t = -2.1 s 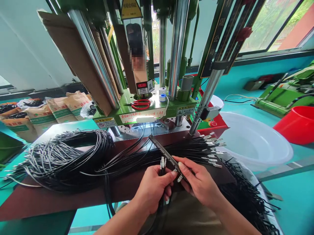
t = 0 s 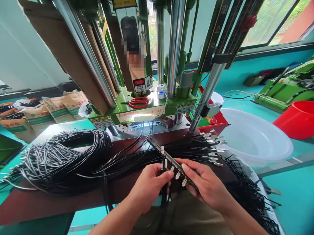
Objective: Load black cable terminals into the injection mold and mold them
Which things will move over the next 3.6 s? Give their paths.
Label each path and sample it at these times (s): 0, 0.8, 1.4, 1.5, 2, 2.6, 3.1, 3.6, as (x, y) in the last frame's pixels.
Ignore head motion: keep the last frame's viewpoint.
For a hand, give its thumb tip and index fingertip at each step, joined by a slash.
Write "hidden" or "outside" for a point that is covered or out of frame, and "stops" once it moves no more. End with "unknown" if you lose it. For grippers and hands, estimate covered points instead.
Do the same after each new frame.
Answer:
slotted metal terminal holder bar: (172, 161) (172, 164) (170, 167) (170, 167) (173, 164) (171, 167) (169, 170) (176, 168)
small bunch of black cables with metal terminals: (168, 183) (165, 184) (165, 186) (166, 186) (169, 185) (168, 187) (167, 191) (175, 188)
left hand: (177, 172)/(174, 179) (166, 166)/(162, 173) (168, 167)/(164, 174) (168, 167)/(165, 174) (157, 166)/(158, 173) (160, 172)/(161, 181) (159, 167)/(157, 178) (144, 160)/(146, 159)
right hand: (182, 165)/(172, 160) (181, 164)/(173, 159) (179, 168)/(170, 163) (179, 169)/(170, 164) (183, 166)/(173, 160) (181, 169)/(172, 163) (180, 174)/(169, 167) (186, 171)/(176, 164)

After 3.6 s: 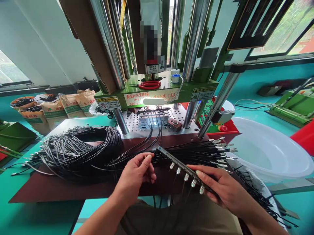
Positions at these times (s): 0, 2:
slotted metal terminal holder bar: (184, 169) (163, 172)
small bunch of black cables with metal terminals: (183, 188) (167, 188)
left hand: (155, 157)/(155, 157) (161, 127)/(159, 131)
right hand: (195, 172)/(184, 166) (178, 175)/(176, 178)

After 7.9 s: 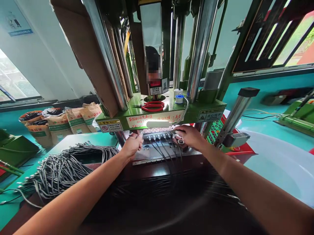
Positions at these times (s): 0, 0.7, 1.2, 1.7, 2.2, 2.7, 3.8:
small bunch of black cables with metal terminals: (166, 149) (162, 148) (160, 153) (162, 158) (162, 148) (165, 152) (163, 156)
left hand: (144, 133)/(144, 138) (149, 126)/(148, 126) (148, 139)/(151, 134) (147, 143)/(153, 133) (149, 138)/(155, 133) (159, 137)/(163, 134) (155, 140)/(154, 132)
right hand: (178, 131)/(173, 130) (169, 124)/(167, 123) (156, 137)/(155, 136) (153, 139)/(155, 135) (167, 131)/(166, 132) (167, 135)/(166, 133) (158, 138)/(158, 132)

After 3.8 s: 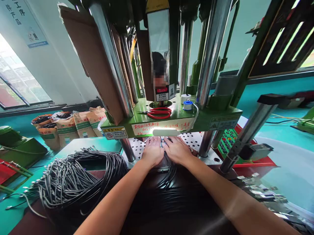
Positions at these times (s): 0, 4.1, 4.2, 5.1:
small bunch of black cables with metal terminals: (170, 164) (167, 177) (162, 179) (154, 176)
right hand: (164, 144)/(164, 138) (171, 180)/(168, 179) (165, 182)/(161, 179) (169, 192)/(166, 187)

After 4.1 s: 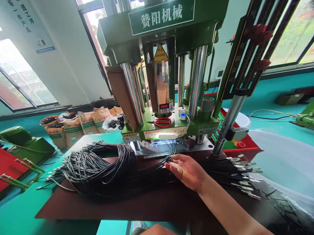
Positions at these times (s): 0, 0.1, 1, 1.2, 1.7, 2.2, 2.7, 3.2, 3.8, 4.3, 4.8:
small bunch of black cables with metal terminals: (168, 155) (164, 155) (158, 151) stops
large bundle of straight black cables: (164, 176) (164, 176) (165, 174) (164, 174) (164, 172) (164, 172) (164, 172) (165, 172) (164, 172) (162, 169) (173, 174)
right hand: (171, 158)/(169, 157) (167, 157)/(164, 156) (170, 168)/(168, 165) (167, 165)/(167, 168) (168, 163)/(167, 165) (167, 163)/(167, 166) (166, 163)/(167, 166) (166, 163)/(166, 164) (165, 170)/(165, 168) (166, 168)/(165, 163) (242, 162)/(228, 157)

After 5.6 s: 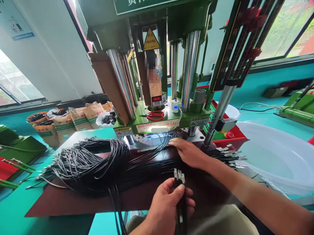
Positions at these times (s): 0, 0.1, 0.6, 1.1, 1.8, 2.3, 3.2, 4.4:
slotted metal terminal holder bar: (154, 148) (156, 148) (189, 153) (192, 164) (188, 162) (193, 167) (189, 167) (191, 169)
small bunch of black cables with metal terminals: (180, 189) (178, 189) (174, 188) (180, 186) (181, 187) (176, 187) (178, 187) (182, 187)
left hand: (187, 184)/(183, 184) (183, 182)/(179, 182) (182, 183)/(180, 182) (196, 184)/(192, 189) (196, 183)/(193, 190) (188, 179)/(183, 178) (194, 181)/(189, 189) (191, 175)/(186, 185)
right hand: (179, 151)/(167, 148) (170, 147)/(167, 145) (197, 164)/(191, 161) (198, 166)/(186, 162) (196, 170)/(186, 163) (199, 170)/(189, 164) (197, 172)/(186, 166) (199, 173)/(188, 168)

